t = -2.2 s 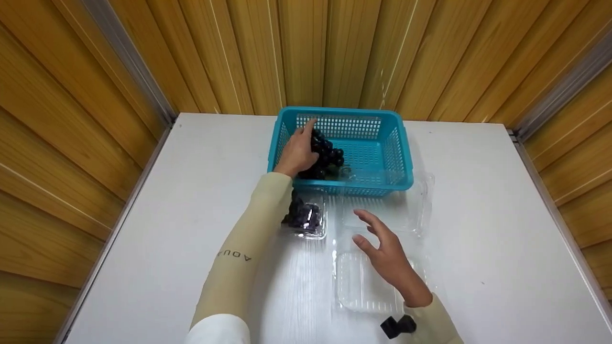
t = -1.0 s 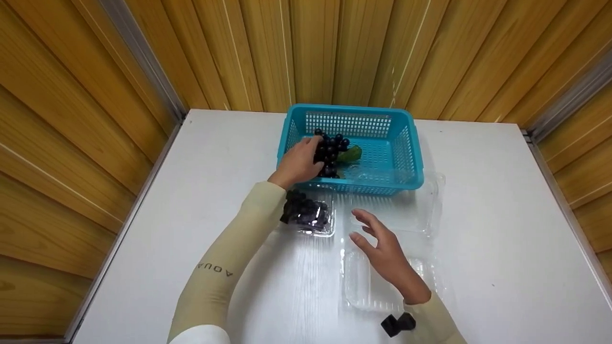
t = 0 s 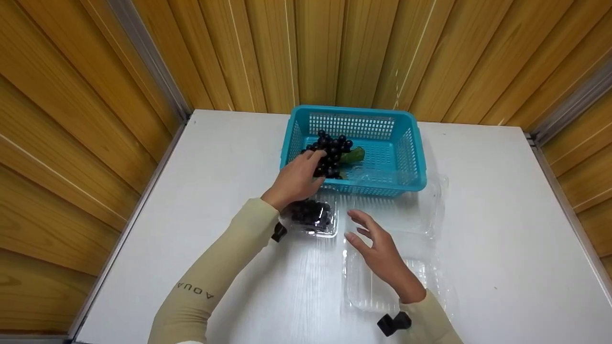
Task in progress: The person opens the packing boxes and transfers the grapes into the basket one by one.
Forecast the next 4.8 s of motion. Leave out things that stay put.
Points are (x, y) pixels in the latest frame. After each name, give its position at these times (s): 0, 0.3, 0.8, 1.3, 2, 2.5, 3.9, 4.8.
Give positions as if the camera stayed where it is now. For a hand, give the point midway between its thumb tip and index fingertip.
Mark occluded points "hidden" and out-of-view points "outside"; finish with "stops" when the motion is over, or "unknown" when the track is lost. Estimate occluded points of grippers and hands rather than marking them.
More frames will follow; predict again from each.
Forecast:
dark purple grape bunch: (308, 212) (308, 212) (308, 212) (308, 212) (308, 212) (303, 219) (300, 225) (302, 227)
left hand: (331, 168) (328, 175) (326, 193) (321, 209) (317, 214) (315, 216) (318, 225) (315, 220)
right hand: (353, 225) (351, 224) (347, 224) (343, 224) (336, 229) (328, 233) (320, 231) (328, 228)

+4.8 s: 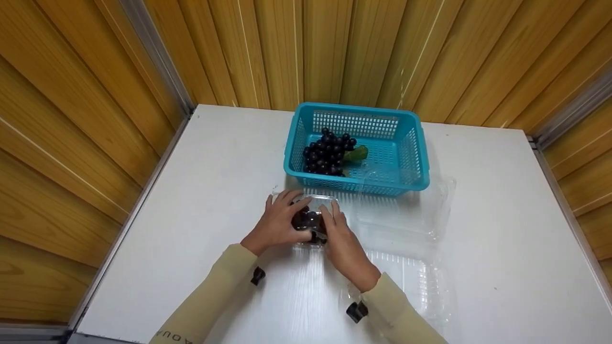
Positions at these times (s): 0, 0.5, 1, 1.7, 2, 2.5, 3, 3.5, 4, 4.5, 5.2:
left hand: (317, 217) (314, 214) (315, 213) (318, 211) (319, 209) (325, 207) (326, 199) (329, 189) (330, 180) (330, 175) (328, 191)
right hand: (330, 225) (332, 223) (333, 223) (339, 218) (346, 220) (335, 228) (330, 234) stops

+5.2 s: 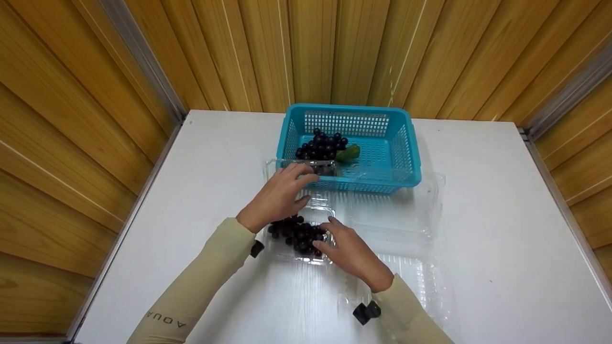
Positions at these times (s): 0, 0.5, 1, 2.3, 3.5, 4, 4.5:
dark purple grape bunch: (297, 233) (297, 233) (297, 233) (303, 236) (306, 217) (316, 192) (329, 161)
small clear plastic clamshell box: (300, 211) (300, 211) (300, 211) (300, 211) (299, 233) stops
left hand: (320, 191) (318, 214) (311, 234) (318, 245) (313, 222) (322, 196) (336, 166)
right hand: (321, 238) (321, 237) (322, 246) (322, 245) (332, 222) (337, 227) (336, 239)

